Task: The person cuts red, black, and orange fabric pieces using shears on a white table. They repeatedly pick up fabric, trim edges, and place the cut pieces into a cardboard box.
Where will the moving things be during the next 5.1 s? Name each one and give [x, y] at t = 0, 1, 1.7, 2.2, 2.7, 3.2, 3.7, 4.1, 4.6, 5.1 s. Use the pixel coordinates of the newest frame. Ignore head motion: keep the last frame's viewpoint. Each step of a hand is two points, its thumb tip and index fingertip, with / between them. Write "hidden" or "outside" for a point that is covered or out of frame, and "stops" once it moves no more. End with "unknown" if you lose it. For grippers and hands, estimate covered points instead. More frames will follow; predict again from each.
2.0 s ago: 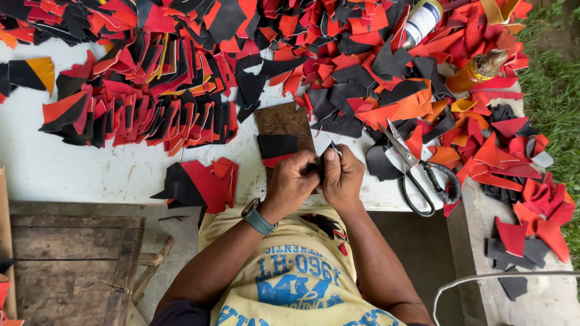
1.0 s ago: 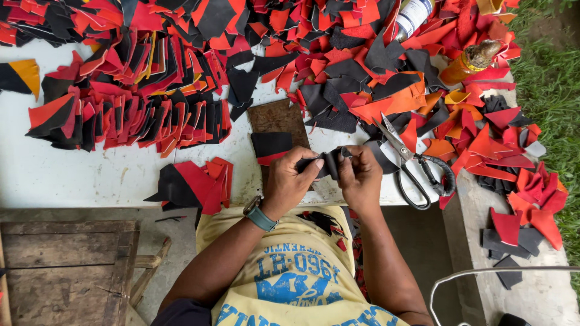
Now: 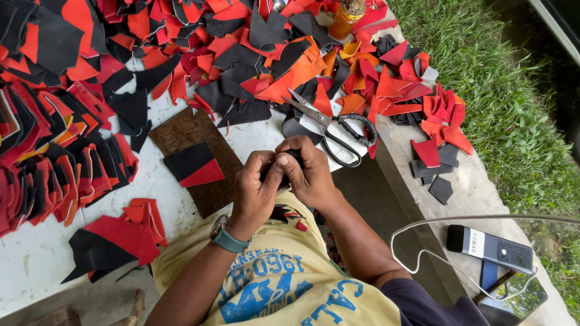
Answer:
black leather scrap: [285, 167] [437, 191] stops
orange leather piece: [297, 74] [297, 74] [297, 74] [297, 74] [307, 64] [338, 8] [303, 35] [216, 130] [222, 130] [250, 155]
black and red leather patch: [194, 165] [194, 165] [194, 165] [190, 168] [187, 170] [184, 170] [173, 179] [141, 191] [141, 191] [164, 186]
curved black leather scrap: [289, 57] [289, 57] [229, 73] [273, 47] [263, 71] [263, 71] hidden hidden hidden hidden
left hand: [284, 164]/[281, 161] [254, 188]/[251, 183] [190, 199]/[187, 193] [161, 185]/[156, 180] [158, 187]/[151, 182] [165, 185]/[158, 180] [137, 184]/[132, 178] [191, 166]/[200, 151] [171, 155]/[174, 147] [182, 195]/[179, 179]
right hand: [282, 155]/[286, 150] [426, 133]/[440, 116] [247, 82]/[235, 53] [292, 39]/[296, 25] [304, 58]/[310, 45] outside [329, 27]/[336, 17] [244, 129]/[241, 118] [252, 141]/[254, 133] [269, 156]/[271, 152]

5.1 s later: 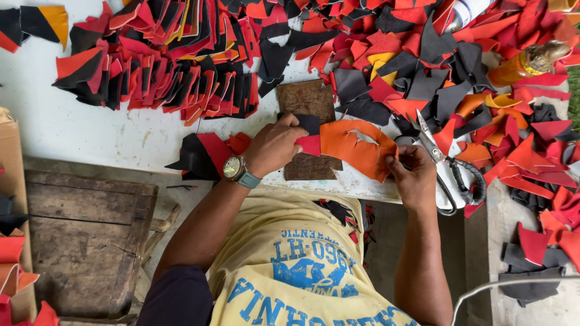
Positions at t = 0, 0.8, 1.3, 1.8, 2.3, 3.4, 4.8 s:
orange leather piece: [358, 148] [371, 133] [354, 111] [313, 65] [380, 76] [374, 101] [390, 151]
black-handled shears: [439, 158] [439, 158] [444, 160] [475, 166] [397, 174] [394, 178] [403, 184]
left hand: [301, 149]/[305, 135] [368, 147]/[371, 134] [351, 130]/[355, 118] [324, 92]/[324, 77] [393, 108]/[394, 92] [385, 122]/[386, 110] [387, 155]/[399, 127]
right hand: [390, 157]/[393, 155] [404, 159]/[410, 152] [447, 195]/[474, 172] [461, 190]/[474, 178] [377, 200]/[373, 191] [369, 199]/[367, 197] [384, 214]/[376, 199]

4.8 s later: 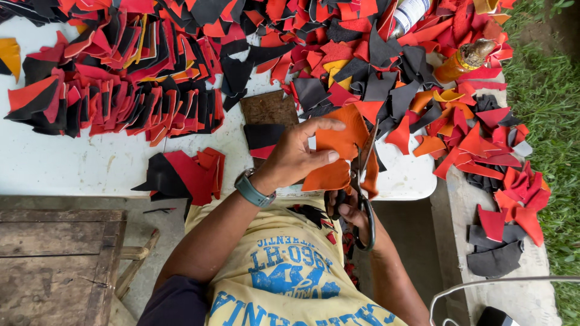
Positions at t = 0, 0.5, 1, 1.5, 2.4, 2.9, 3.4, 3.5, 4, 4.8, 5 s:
orange leather piece: [342, 149] [348, 166] [344, 174] [335, 212] [302, 123] [299, 115] [307, 118] [308, 118] [318, 134] [331, 158] [327, 161]
black-handled shears: [356, 179] [359, 194] [364, 190] [387, 189] [332, 185] [321, 186] [325, 188] [326, 187] [330, 187] [338, 205] [336, 209]
left hand: [336, 154]/[343, 126] [344, 175]/[355, 149] [347, 168]/[353, 151] [321, 227]/[323, 201] [307, 144]/[313, 119] [307, 141]/[311, 113] [313, 144]/[318, 116] [313, 143]/[319, 115] [323, 160]/[328, 133] [334, 172]/[340, 142] [333, 178]/[338, 144]
right hand: [341, 209]/[335, 197] [339, 210]/[337, 210] [344, 204]/[342, 210] [352, 220]/[358, 199] [315, 212]/[313, 204] [305, 208]/[307, 203] [309, 206]/[312, 211] [309, 205]/[312, 213] [314, 203]/[316, 207] [322, 203]/[321, 207] [322, 206]/[320, 206]

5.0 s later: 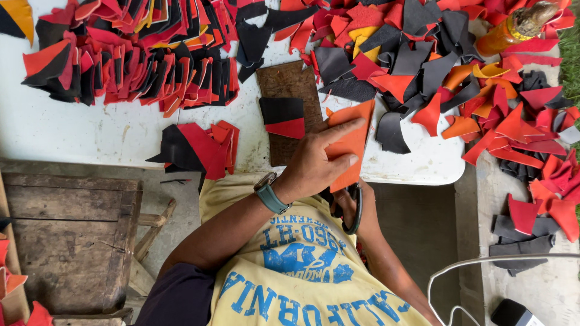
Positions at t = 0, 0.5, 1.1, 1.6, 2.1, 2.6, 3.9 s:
orange leather piece: [350, 141] [335, 143] [319, 102] [316, 92] [327, 129] [306, 114] [307, 116]
black-handled shears: [353, 192] [393, 151] [405, 119] [404, 119] [404, 119] [404, 119] [398, 119]
black and red leather patch: [283, 118] [283, 118] [283, 118] [283, 118] [283, 118] [266, 120] [275, 120]
left hand: [354, 160]/[363, 122] [336, 147]/[334, 101] [324, 95]/[323, 86] [321, 83]/[320, 70] [326, 103]/[335, 83] [286, 138]/[292, 123] [288, 113]/[293, 97]
right hand: [339, 188]/[337, 188] [377, 169]/[384, 168] [408, 150]/[431, 129] [353, 142]/[348, 127] [351, 127]/[356, 104] [321, 125]/[328, 119] [389, 143]/[406, 121]

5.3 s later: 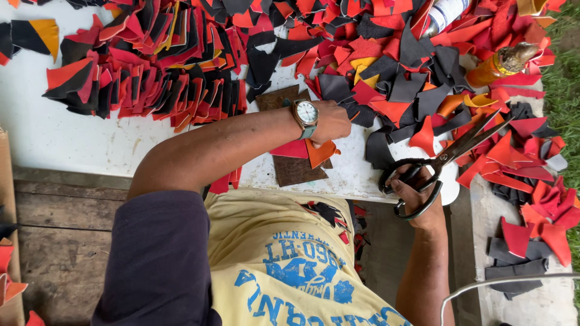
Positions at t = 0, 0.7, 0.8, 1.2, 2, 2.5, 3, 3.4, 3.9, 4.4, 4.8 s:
orange leather piece: [320, 151] [369, 105] [368, 105] [374, 105] [331, 122] [336, 132] [309, 138] [307, 137] [316, 135] [316, 135] [310, 137]
black-handled shears: [440, 161] [390, 160] [390, 160] [406, 167] [408, 149] stops
black and red leather patch: [291, 148] [291, 148] [291, 148] [291, 148] [292, 141] [284, 139] [274, 139] [275, 139] [284, 136] [284, 136] [278, 138]
left hand: [315, 141]/[324, 134] [387, 96]/[382, 83] [385, 97]/[380, 84] [386, 102]/[384, 91] [291, 165]/[292, 134] [279, 160]/[291, 124] [278, 177]/[270, 148] [277, 176]/[270, 150] [284, 176]/[272, 144] [263, 158]/[252, 132] [263, 124]/[267, 106]
right hand: [394, 184]/[399, 172] [373, 179]/[374, 184] [372, 177]/[373, 185] [388, 176]/[390, 188] [351, 141]/[364, 117] [343, 134]/[342, 137] [318, 150]/[327, 140] [312, 151]/[325, 142] [339, 172]/[350, 157] [338, 168]/[348, 151] [303, 171]/[310, 137]

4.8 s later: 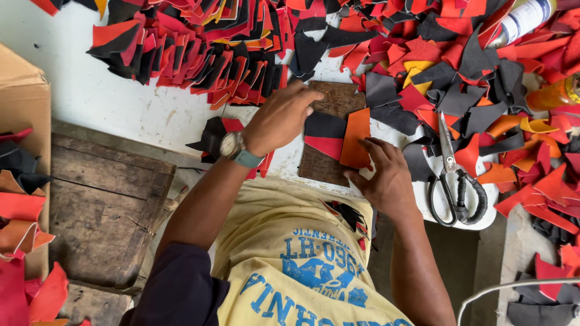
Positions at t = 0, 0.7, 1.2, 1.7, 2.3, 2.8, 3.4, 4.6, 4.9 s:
orange leather piece: [357, 139] [387, 111] [355, 112] [349, 115] [338, 104] [345, 118] [93, 71] hidden hidden
black and red leather patch: [324, 135] [367, 136] [360, 147] [350, 154] [331, 150] [326, 153] [88, 116] hidden hidden
left hand: [314, 118]/[322, 100] [353, 121]/[355, 113] [346, 134]/[343, 131] [332, 165]/[328, 127] [317, 180]/[323, 149] [312, 164]/[316, 150] [85, 117]/[69, 97] outside outside
right hand: [347, 174]/[363, 140] [406, 143]/[407, 128] [385, 167]/[384, 151] [356, 163]/[368, 135] [341, 167]/[362, 130] [326, 171]/[358, 142] [356, 170]/[370, 148] [349, 167]/[354, 154] [358, 163]/[363, 152]

